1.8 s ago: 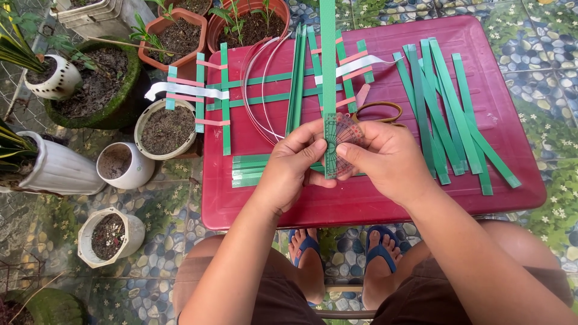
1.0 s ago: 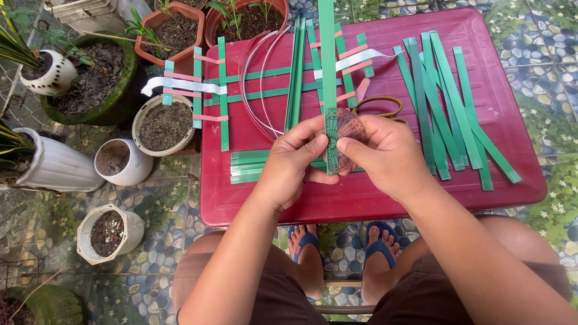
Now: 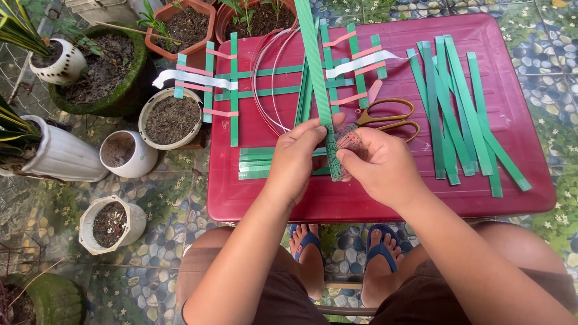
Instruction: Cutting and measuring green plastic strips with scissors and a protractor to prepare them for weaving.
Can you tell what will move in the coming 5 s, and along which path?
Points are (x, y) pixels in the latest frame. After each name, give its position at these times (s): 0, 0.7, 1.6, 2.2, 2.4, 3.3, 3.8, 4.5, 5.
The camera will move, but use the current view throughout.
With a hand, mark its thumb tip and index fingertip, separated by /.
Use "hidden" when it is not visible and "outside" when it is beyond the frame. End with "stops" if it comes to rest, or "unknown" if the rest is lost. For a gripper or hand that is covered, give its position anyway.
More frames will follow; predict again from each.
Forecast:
clear plastic protractor: (346, 152) (342, 148) (380, 115) (380, 116) (381, 117) (343, 151) (391, 109) (380, 116) (352, 153)
green plastic strip: (319, 86) (312, 85) (375, 96) (375, 97) (377, 96) (325, 143) (353, 160) (360, 162) (328, 155)
left hand: (325, 131)/(338, 118) (318, 131)/(329, 122) (354, 155)/(367, 152) (355, 155)/(368, 153) (356, 157)/(371, 155) (318, 131)/(338, 118) (355, 154)/(373, 157) (358, 155)/(376, 159) (324, 136)/(338, 130)
right hand: (343, 152)/(337, 151) (341, 152)/(334, 150) (374, 115)/(371, 113) (373, 114)/(371, 111) (374, 115)/(371, 113) (343, 154)/(333, 147) (383, 111)/(381, 105) (375, 117)/(372, 114) (352, 155)/(355, 134)

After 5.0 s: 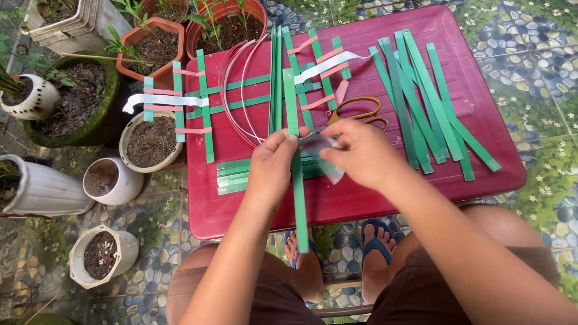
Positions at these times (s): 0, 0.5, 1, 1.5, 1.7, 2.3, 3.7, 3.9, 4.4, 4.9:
clear plastic protractor: (323, 155) (333, 157) (421, 103) (439, 78) (431, 81) hidden (332, 135) (326, 140) stops
green plastic strip: (296, 161) (312, 157) (427, 85) (408, 101) stops
dark green plastic strip: hidden hidden hidden hidden (297, 188) (310, 131) (294, 92) (295, 93) (302, 92) (301, 91)
left hand: (293, 142)/(307, 135) (299, 137)/(304, 138) (310, 188)/(301, 170) (290, 186)/(294, 178) (284, 190)/(293, 183) (303, 147)/(305, 143) (301, 140)/(306, 116) stops
right hand: (323, 157)/(324, 136) (337, 143)/(329, 143) (430, 89)/(425, 94) (452, 63)/(449, 63) (441, 69)/(440, 67) (384, 119)/(371, 126) (331, 138)/(324, 121) (323, 137)/(319, 128) (318, 147)/(315, 132) (318, 146)/(317, 134)

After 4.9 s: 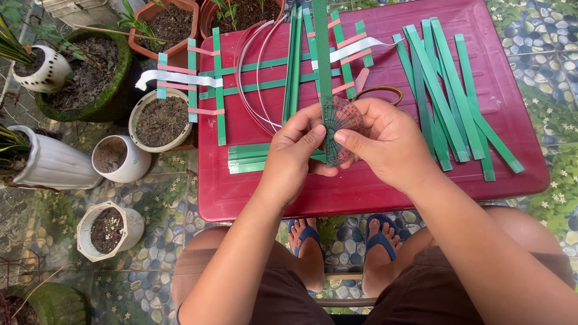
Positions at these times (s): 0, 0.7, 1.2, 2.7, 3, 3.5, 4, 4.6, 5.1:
clear plastic protractor: (342, 130) (345, 132) (345, 130) (338, 144) (337, 144) (337, 144) (339, 143) (373, 100) (370, 108)
dark green plastic strip: (324, 74) (329, 75) (330, 75) (306, 81) (304, 81) (303, 81) (296, 80) (349, 87) (362, 85)
left hand: (322, 126)/(331, 103) (323, 128)/(329, 106) (324, 127)/(330, 105) (311, 123)/(325, 111) (313, 126)/(325, 114) (313, 127)/(323, 116) (311, 124)/(322, 112) (337, 141)/(348, 138) (342, 149)/(355, 145)
right hand: (338, 133)/(337, 121) (333, 137)/(332, 133) (336, 134)/(334, 130) (325, 150)/(324, 148) (323, 152)/(324, 151) (325, 153)/(324, 150) (328, 150)/(324, 142) (360, 106)/(362, 96) (355, 109)/(358, 106)

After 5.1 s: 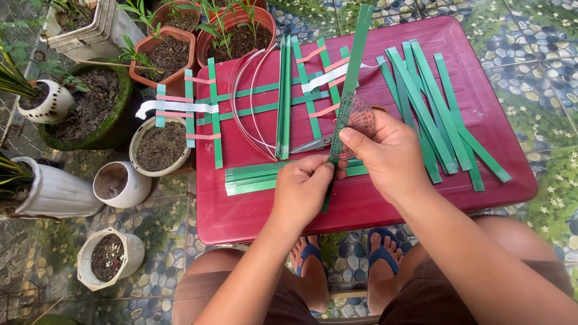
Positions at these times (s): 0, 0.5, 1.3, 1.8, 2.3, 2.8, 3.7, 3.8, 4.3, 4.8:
clear plastic protractor: (353, 129) (351, 129) (325, 164) (324, 162) (354, 122) (348, 129) (328, 166) (328, 166) (439, 101) (422, 91)
dark green plastic strip: (345, 108) (342, 110) (304, 157) (302, 156) (325, 176) (334, 178) (316, 155) (320, 159) (440, 110) (420, 118)
left hand: (331, 168)/(343, 164) (331, 166)/(344, 163) (298, 151)/(317, 134) (297, 148)/(313, 133) (325, 167)/(344, 165) (333, 169)/(351, 170) (303, 148)/(318, 139) (306, 147)/(320, 145) (301, 187)/(301, 172) (297, 180)/(301, 178)
right hand: (339, 131)/(342, 128) (344, 132)/(342, 126) (317, 173)/(314, 171) (314, 169)/(309, 163) (347, 128)/(347, 120) (336, 136)/(338, 130) (331, 161)/(326, 169) (331, 159)/(326, 169) (449, 99)/(436, 102) (432, 88)/(419, 94)

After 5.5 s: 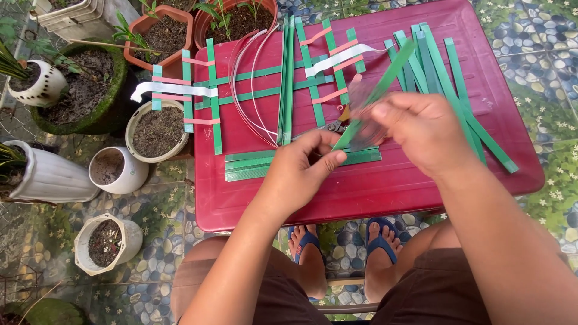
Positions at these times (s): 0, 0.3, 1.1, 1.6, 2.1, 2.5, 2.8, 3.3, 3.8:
clear plastic protractor: (368, 116) (410, 78) (344, 133) (344, 134) (340, 137) (341, 138) (342, 139) (334, 149) (332, 152)
green plastic strip: (372, 97) (393, 92) (321, 82) (320, 83) (320, 82) (324, 82) (326, 82) (310, 91) (302, 93)
left hand: (343, 156)/(341, 151) (333, 160)/(350, 168) (321, 135)/(333, 131) (320, 134)/(329, 123) (320, 133)/(329, 121) (322, 134)/(331, 122) (325, 135)/(332, 124) (313, 132)/(326, 123) (310, 134)/(327, 117)
right hand: (377, 109)/(362, 108) (421, 74)/(409, 75) (335, 137)/(336, 130) (336, 137)/(335, 129) (331, 140)/(330, 134) (331, 141)/(328, 138) (334, 143)/(330, 140) (326, 155)/(325, 155) (320, 156)/(323, 162)

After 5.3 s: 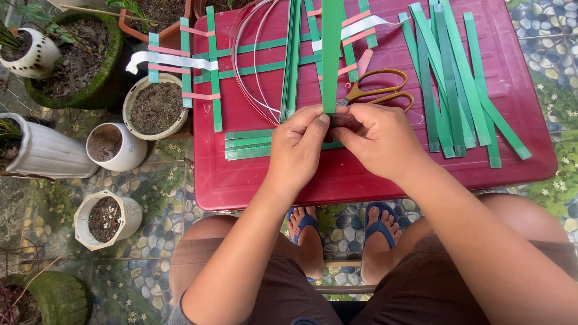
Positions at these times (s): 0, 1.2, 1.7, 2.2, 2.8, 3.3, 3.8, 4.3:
clear plastic protractor: (342, 123) (341, 133) (338, 139) (370, 95) (370, 96) (371, 97) (373, 97) (340, 134)
green plastic strip: (331, 59) (326, 62) (309, 73) (329, 75) (367, 65) (369, 66) (370, 65) (322, 117)
left hand: (323, 116)/(339, 108) (327, 120)/(344, 111) (323, 115)/(333, 105) (321, 127)/(338, 124) (340, 134)/(351, 140) (339, 136)/(354, 140) (340, 136)/(356, 138) (318, 112)/(335, 98)
right hand: (333, 124)/(335, 126) (329, 137)/(333, 144) (331, 147)/(328, 146) (364, 102)/(361, 96) (358, 100)/(358, 96) (357, 100)/(355, 93) (359, 100)/(358, 95) (332, 137)/(325, 132)

